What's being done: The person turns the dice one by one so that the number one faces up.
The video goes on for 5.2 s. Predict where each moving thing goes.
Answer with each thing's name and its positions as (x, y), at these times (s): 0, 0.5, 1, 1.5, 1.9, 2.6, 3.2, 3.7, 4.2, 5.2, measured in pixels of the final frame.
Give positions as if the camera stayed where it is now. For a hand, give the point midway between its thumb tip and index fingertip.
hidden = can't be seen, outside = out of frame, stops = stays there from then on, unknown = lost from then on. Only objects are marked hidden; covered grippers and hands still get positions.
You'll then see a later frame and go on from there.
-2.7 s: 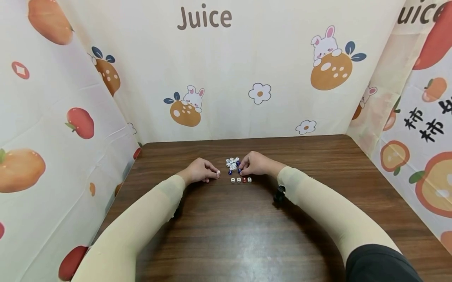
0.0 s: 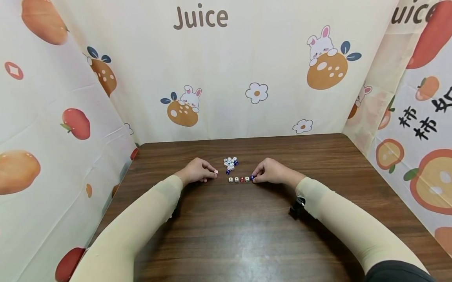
right hand: (254, 182) (254, 182) (254, 182) (254, 182) (256, 174) (242, 163) stops

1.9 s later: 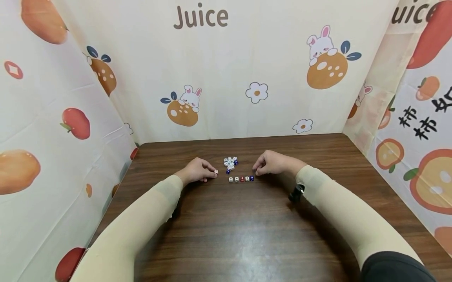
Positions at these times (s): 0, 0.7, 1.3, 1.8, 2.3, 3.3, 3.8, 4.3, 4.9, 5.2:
blue die: (236, 162) (236, 162) (237, 162) (238, 162) (238, 162) (239, 162) (240, 162) (249, 164) (258, 170) (258, 175)
right hand: (256, 174) (242, 163) (242, 163) (242, 163) (239, 167) (240, 166) (242, 166) (250, 169) (260, 175) (260, 180)

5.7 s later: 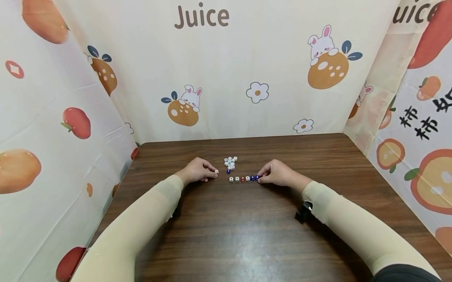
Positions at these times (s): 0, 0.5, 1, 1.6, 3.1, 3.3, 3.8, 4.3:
right hand: (259, 182) (260, 182) (260, 182) (261, 180) (238, 159) (238, 160) (241, 160) (242, 159)

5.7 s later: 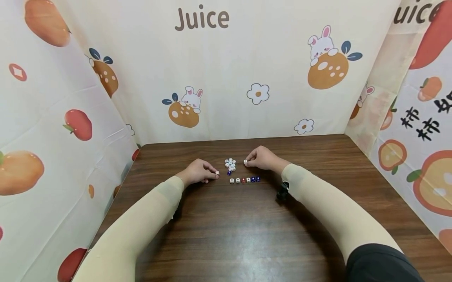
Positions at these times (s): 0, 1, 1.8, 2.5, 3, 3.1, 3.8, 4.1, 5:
white die: (245, 161) (262, 173) (264, 178) stops
right hand: (246, 165) (264, 178) (265, 183) (266, 183) (266, 183) (266, 183) (252, 169) (238, 170) (230, 173)

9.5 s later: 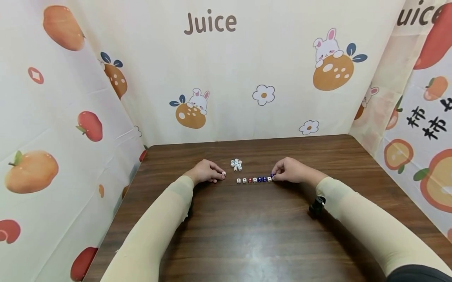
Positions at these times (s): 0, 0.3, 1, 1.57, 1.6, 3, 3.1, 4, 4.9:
right hand: (275, 179) (278, 178) (278, 182) (277, 182) (277, 183) (258, 167) (252, 168) (242, 172) (242, 172)

